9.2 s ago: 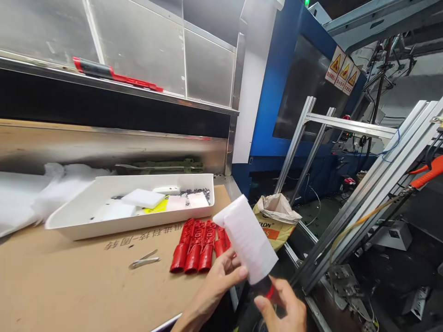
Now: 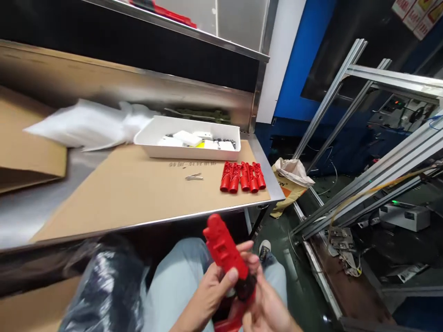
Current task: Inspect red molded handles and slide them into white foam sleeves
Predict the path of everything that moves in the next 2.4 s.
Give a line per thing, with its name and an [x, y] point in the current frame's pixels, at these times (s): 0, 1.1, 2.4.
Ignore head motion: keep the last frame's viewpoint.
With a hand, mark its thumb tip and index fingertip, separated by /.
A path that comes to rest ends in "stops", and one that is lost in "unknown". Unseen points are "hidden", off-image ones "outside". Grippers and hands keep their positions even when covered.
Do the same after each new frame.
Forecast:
red molded handle with black grip: [228, 256] [227, 245] [227, 237]
left hand: [234, 262]/[244, 239] [245, 245]/[245, 232] [234, 234]/[233, 225]
right hand: [260, 266]/[238, 311] [261, 248]/[253, 242] [251, 255]/[245, 240]

